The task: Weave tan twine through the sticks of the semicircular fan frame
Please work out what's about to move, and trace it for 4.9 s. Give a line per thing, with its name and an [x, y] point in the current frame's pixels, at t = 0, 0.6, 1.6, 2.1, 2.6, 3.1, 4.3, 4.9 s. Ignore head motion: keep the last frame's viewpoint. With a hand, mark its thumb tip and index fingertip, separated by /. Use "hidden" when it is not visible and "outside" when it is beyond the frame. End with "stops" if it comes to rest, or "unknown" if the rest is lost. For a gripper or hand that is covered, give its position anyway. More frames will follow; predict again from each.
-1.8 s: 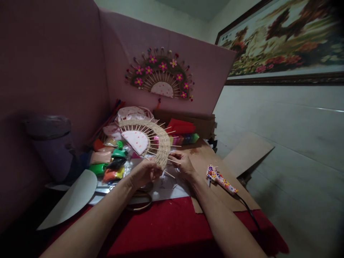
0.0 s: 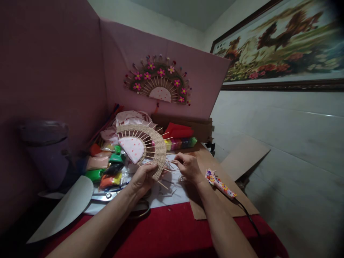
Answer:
semicircular woven stick fan frame: [141, 145] [142, 146] [145, 148] [146, 149] [147, 150] [147, 150] [147, 147] [148, 141]
tan twine strand: [173, 162] [178, 153] [175, 156] [180, 151] [182, 148] [177, 151] [182, 150] [188, 146]
left hand: [159, 165]/[164, 164] [161, 167]/[165, 166] [165, 169]/[170, 168] [166, 172]/[170, 171] [167, 173]/[171, 174] [169, 175]/[171, 173] [147, 159]/[148, 157] [148, 158]/[149, 154]
right hand: [173, 160]/[175, 163] [180, 152]/[178, 154] [173, 153]/[174, 158] [182, 150]/[181, 152] [183, 144]/[184, 149] [179, 150]/[178, 153] [183, 149]/[181, 152] [190, 147]/[188, 147]

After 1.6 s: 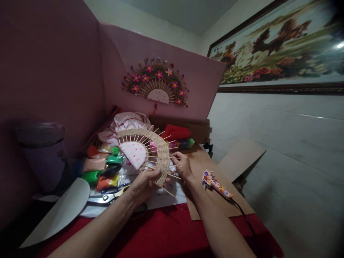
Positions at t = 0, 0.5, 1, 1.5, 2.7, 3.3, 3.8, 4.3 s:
semicircular woven stick fan frame: [142, 150] [144, 151] [144, 151] [145, 152] [144, 148] [145, 142] [142, 140] [154, 123]
tan twine strand: [173, 157] [178, 153] [179, 149] [175, 153] [179, 151] [186, 147] [183, 149] [173, 152]
left hand: [162, 170]/[168, 169] [163, 173]/[168, 173] [165, 175]/[169, 175] [166, 176]/[169, 174] [144, 161]/[146, 159] [146, 159]/[146, 155] [144, 154]/[144, 152] [168, 134]/[166, 140]
right hand: [171, 154]/[172, 160] [179, 151]/[178, 153] [181, 146]/[182, 151] [176, 151]/[175, 154] [180, 150]/[179, 153] [188, 148]/[185, 148] [186, 150]/[185, 151] [171, 154]/[168, 154]

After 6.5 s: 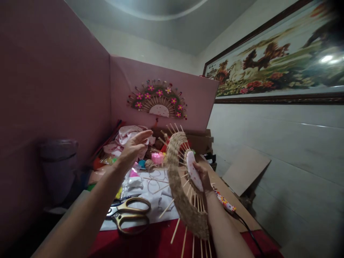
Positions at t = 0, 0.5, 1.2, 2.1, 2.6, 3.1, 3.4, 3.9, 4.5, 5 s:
semicircular woven stick fan frame: [186, 179] [175, 186] [171, 187] [174, 189] [174, 187] [174, 183] [174, 181] [176, 180] [176, 177] [175, 176]
tan twine strand: [159, 132] [147, 153] [142, 158] [142, 159] [143, 162] [145, 164] [146, 164] [143, 163] [147, 164] [149, 167]
left hand: [148, 147]/[152, 132] [147, 156]/[149, 153] [145, 162]/[146, 157] [140, 161]/[141, 158] [142, 164]/[143, 166] [145, 165]/[148, 166] [146, 166]/[150, 164] [134, 156]/[148, 165] [149, 164]/[150, 167] [150, 167]/[151, 169]
right hand: [192, 162]/[187, 162] [183, 167]/[179, 167] [181, 167]/[178, 168] [182, 169]/[178, 170] [180, 169]/[178, 171] [182, 165]/[178, 165] [184, 164]/[180, 164] [186, 164]/[181, 162] stops

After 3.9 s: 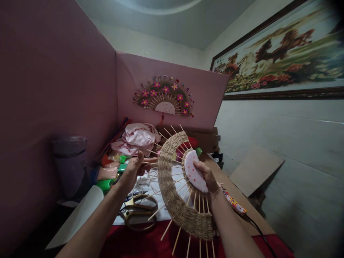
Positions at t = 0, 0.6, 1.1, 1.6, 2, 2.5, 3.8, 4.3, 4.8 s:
semicircular woven stick fan frame: [183, 178] [183, 175] [181, 174] [184, 172] [186, 171] [188, 168] hidden hidden [192, 162]
tan twine strand: [149, 160] [154, 161] [156, 164] [157, 162] [154, 156] [157, 161] [160, 163] [159, 160] [162, 166]
left hand: [141, 153]/[154, 162] [156, 162]/[157, 164] [156, 165]/[157, 167] [158, 164]/[159, 169] [151, 156]/[159, 170] [158, 163]/[159, 168] [162, 166]/[162, 175] [158, 160]/[166, 170] [164, 167]/[163, 176]
right hand: [194, 162]/[188, 159] [194, 160]/[192, 159] [192, 159]/[189, 158] [195, 158]/[193, 156] [197, 158]/[193, 156] [200, 156]/[197, 155] unknown

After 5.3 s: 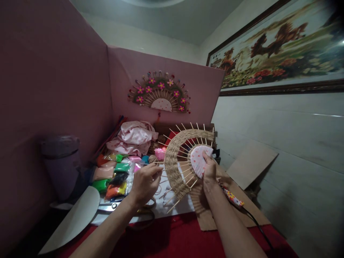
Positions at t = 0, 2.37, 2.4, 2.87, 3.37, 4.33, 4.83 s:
semicircular woven stick fan frame: [189, 157] [191, 157] [191, 157] [192, 156] [194, 152] [196, 152] [198, 152]
tan twine strand: [159, 166] [156, 162] [156, 162] [159, 161] [164, 167] [165, 172] [166, 170]
left hand: [160, 172]/[165, 171] [150, 159]/[167, 167] [150, 159]/[167, 167] [153, 160]/[168, 168] [165, 168]/[165, 180] [166, 176]/[166, 178] [171, 176]/[172, 176]
right hand: [202, 152]/[201, 151] [204, 154]/[200, 152] [203, 155]/[199, 152] [204, 155]/[200, 152] [210, 152]/[207, 152] [212, 153]/[209, 152] [215, 154]/[209, 152]

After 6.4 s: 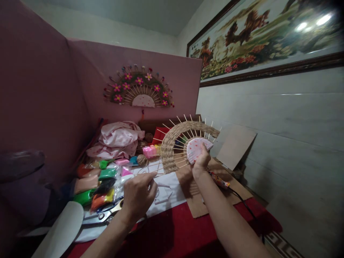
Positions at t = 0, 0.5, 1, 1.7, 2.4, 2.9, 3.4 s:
left hand: [152, 181]/[158, 174] [158, 184]/[164, 174] [159, 182]/[163, 174] [158, 181]/[164, 172] [156, 174]/[158, 170] [149, 171]/[144, 179] [145, 168]/[145, 173]
right hand: [203, 143]/[201, 142] [204, 143]/[201, 142] [203, 145]/[200, 144] [203, 146]/[199, 145] [195, 147]/[191, 146] stops

